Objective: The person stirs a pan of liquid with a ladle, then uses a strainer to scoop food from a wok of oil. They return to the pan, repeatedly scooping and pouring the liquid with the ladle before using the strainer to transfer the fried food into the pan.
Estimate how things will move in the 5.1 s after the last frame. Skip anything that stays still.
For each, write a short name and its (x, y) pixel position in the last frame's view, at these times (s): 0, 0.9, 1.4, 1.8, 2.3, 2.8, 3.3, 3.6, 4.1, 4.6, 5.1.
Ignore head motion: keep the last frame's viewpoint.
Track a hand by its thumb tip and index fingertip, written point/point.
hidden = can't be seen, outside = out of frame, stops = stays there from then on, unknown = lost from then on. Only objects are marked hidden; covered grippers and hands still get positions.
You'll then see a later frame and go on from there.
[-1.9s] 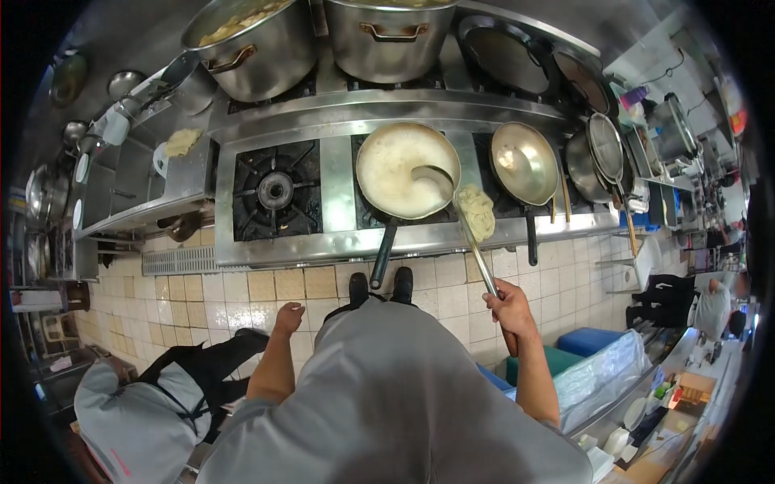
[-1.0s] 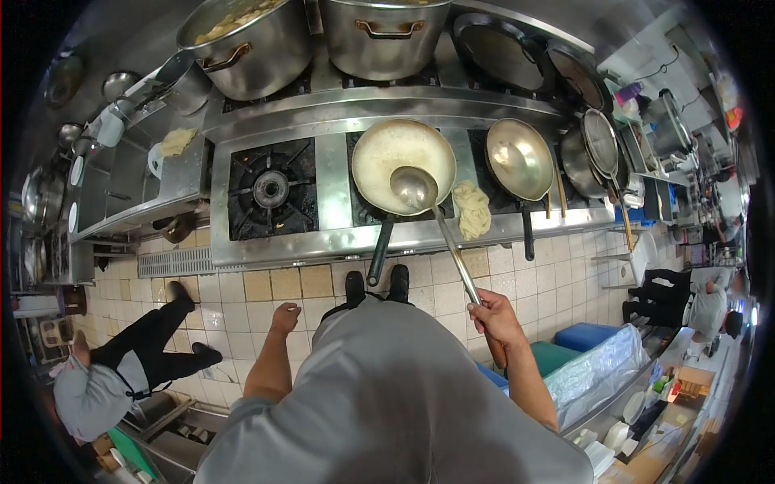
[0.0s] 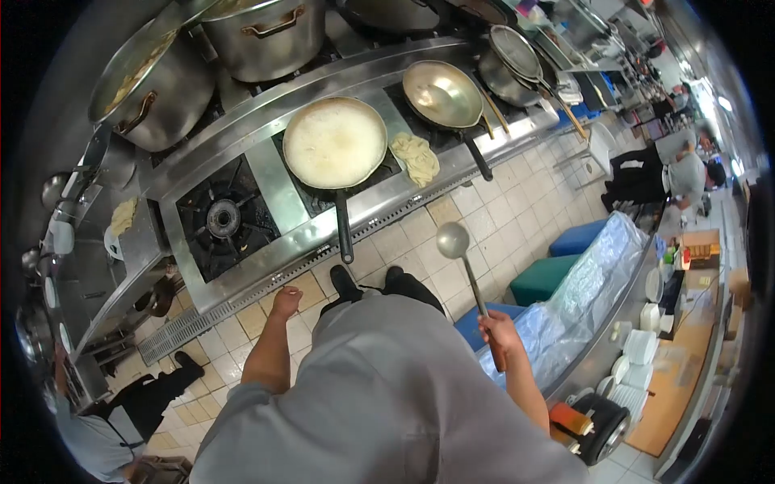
long steel ladle with wooden handle: (470, 276) (479, 329) (470, 354) (445, 373) (443, 362) (431, 370) (468, 335) (448, 258) (401, 160) (386, 189) (402, 171)
left hand: (302, 293)/(298, 293) (317, 376)/(314, 377) (279, 359)/(280, 356) (270, 405)/(267, 401) (268, 407)/(267, 402) (260, 407)/(261, 405) (270, 396)/(272, 400) (285, 334)/(285, 326) (349, 233)/(352, 237) (351, 240)/(353, 244) (351, 248)/(349, 248)
right hand: (480, 316)/(478, 317) (469, 340)/(468, 345) (456, 362)/(453, 367) (432, 382)/(430, 385) (433, 372)/(432, 376) (428, 377)/(427, 382) (444, 365)/(443, 366) (435, 319)/(436, 314) (420, 200)/(418, 188) (410, 207)/(397, 211) (427, 208)/(416, 209)

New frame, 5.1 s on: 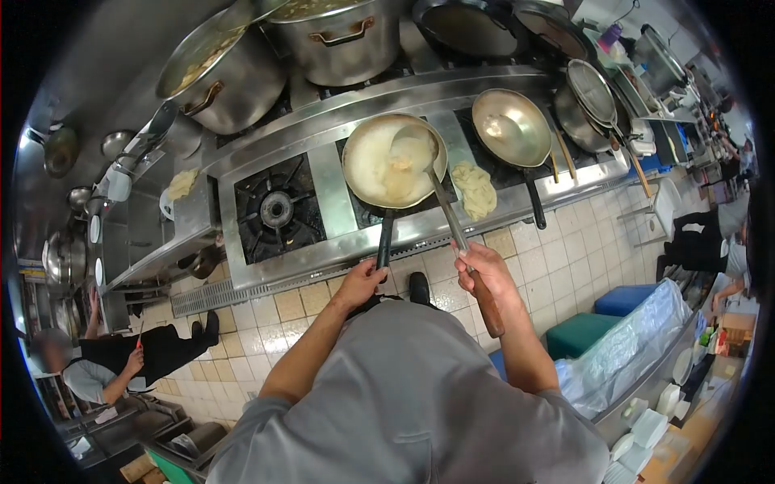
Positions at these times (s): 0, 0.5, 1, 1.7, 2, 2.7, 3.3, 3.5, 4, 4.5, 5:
long steel ladle with wooden handle: (447, 209) (453, 186) (422, 194) (443, 214) (462, 195) (450, 197) (430, 228) (436, 219) (451, 181) (430, 180) (407, 219)
right hand: (463, 252)/(453, 249) (459, 242)/(455, 235) (431, 235)/(430, 233) (465, 255)/(453, 251) (474, 252)/(466, 240) (458, 240)/(454, 236) (451, 256)/(438, 255) (454, 257)/(443, 253) (460, 253)/(456, 227) (446, 225)/(445, 211) (441, 247)/(426, 245)

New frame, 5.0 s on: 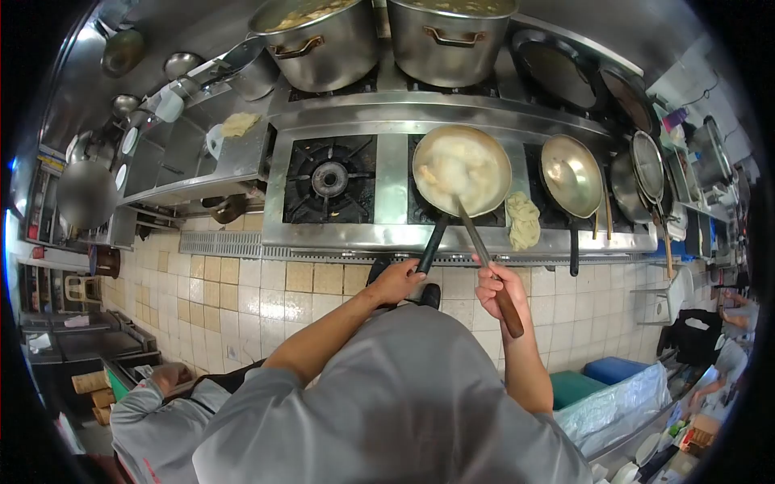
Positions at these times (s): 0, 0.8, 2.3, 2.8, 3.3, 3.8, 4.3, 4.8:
long steel ladle with wooden handle: (470, 227) (530, 205) (517, 221) (516, 211) (476, 217) (502, 234) (516, 215) (503, 218)
left hand: (424, 276)/(420, 266) (424, 276)/(422, 266) (424, 277)/(422, 266) (423, 277)/(422, 266) (423, 277)/(421, 265) (424, 277)/(422, 266) (423, 276)/(416, 276) (395, 290)/(392, 285)
right hand: (493, 262)/(479, 256) (523, 269)/(525, 244) (518, 273)/(512, 266) (511, 258)/(511, 239) (488, 257)/(479, 251) (516, 275)/(503, 268) (517, 275)/(514, 256) (508, 267)/(505, 248)

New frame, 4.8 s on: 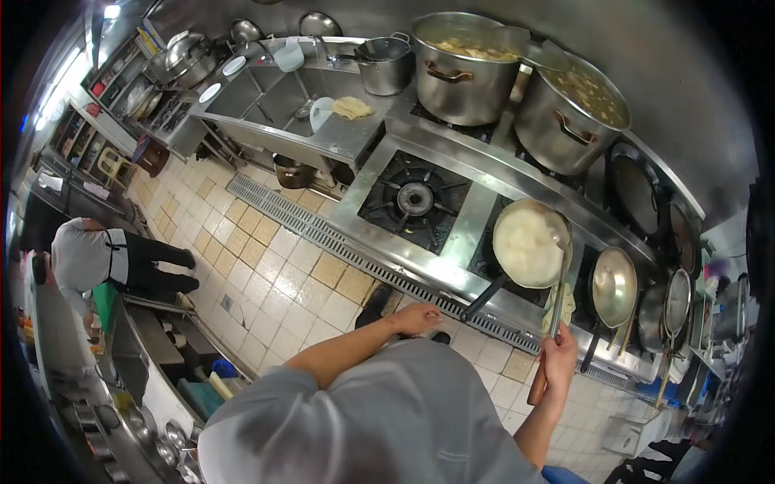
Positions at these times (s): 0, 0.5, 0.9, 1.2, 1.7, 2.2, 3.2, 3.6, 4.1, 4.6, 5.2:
long steel ladle with wooden handle: (559, 296) (523, 290) (517, 268) (510, 257) (462, 310) (482, 319) (488, 224) (515, 267) (544, 308) (549, 321) (569, 311)
round mesh strainer with wire handle and pale grip: (375, 52) (375, 52) (375, 52) (375, 52) (383, 47) (375, 29) (256, 63) (388, 77) (525, 223) (515, 245) (523, 249)
left hand: (439, 320)/(436, 316) (294, 307)/(286, 307) (295, 246)/(295, 248) (336, 147)/(341, 141) (364, 41)/(363, 42) (318, 33)/(316, 35) (243, 100)/(250, 98) (315, 135)/(325, 129) (469, 225)/(482, 217) (481, 264)/(479, 263) (497, 280)/(497, 282)
right hand: (547, 338)/(550, 321) (496, 329)/(507, 316) (479, 306)/(493, 295) (462, 291)/(484, 283) (385, 327)/(414, 330) (402, 341)/(428, 344) (422, 274)/(443, 268) (473, 293)/(480, 292) (527, 330)/(527, 329) (529, 345)/(524, 346) (546, 340)/(548, 334)

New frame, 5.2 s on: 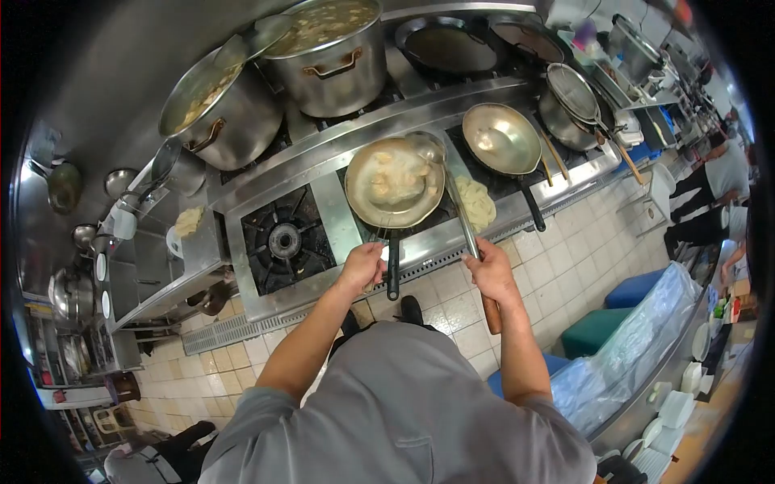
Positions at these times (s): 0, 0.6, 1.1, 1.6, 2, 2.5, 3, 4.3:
long steel ladle with wooden handle: (461, 213) (450, 215) (453, 205) (438, 212) (449, 196) (431, 235) (443, 220) (479, 247)
round mesh strainer with wire handle and pale grip: (391, 194) (377, 201) (381, 190) (379, 191) (372, 195) (376, 202) (391, 200) (385, 209)
left hand: (381, 248)/(386, 248) (351, 251)/(351, 250) (375, 247)/(381, 252) (370, 256)/(379, 259) (367, 258)/(376, 260) (366, 259)/(375, 265) (376, 261)/(384, 267) (361, 269)/(371, 274)
right hand: (466, 257)/(463, 248) (456, 257)/(457, 250) (460, 257)/(458, 242) (449, 259)/(448, 243) (457, 260)/(459, 238) (441, 260)/(433, 260) (449, 260)/(443, 257) (508, 297)/(485, 284)

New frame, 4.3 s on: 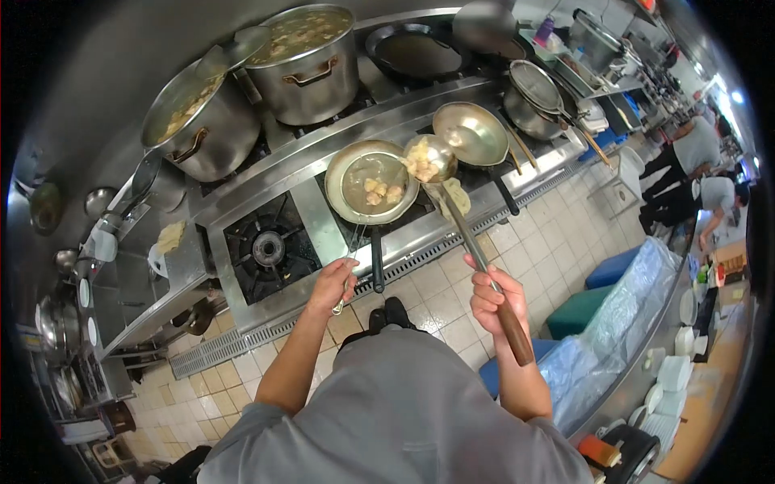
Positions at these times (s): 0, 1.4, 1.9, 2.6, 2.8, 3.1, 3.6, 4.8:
long steel ladle with wooden handle: (461, 225) (659, 388) (661, 352) (457, 197) (417, 225) (408, 235) (413, 216) (422, 213)
round mesh strainer with wire handle and pale grip: (371, 200) (451, 199) (416, 195) (379, 192) (361, 194) (359, 190) (351, 188) (354, 186)
left hand: (350, 262)/(359, 266) (431, 237)/(435, 255) (405, 246)/(411, 245) (368, 250)/(376, 253) (354, 244)/(360, 251) (347, 246)/(351, 251) (336, 252)/(333, 250) (339, 247)/(345, 250)
right hand: (494, 267)/(471, 258) (651, 389)/(648, 391) (648, 368)/(646, 361) (474, 252)/(469, 246) (433, 253)/(426, 254) (423, 258)/(411, 259) (425, 251)/(414, 247) (427, 253)/(421, 247)

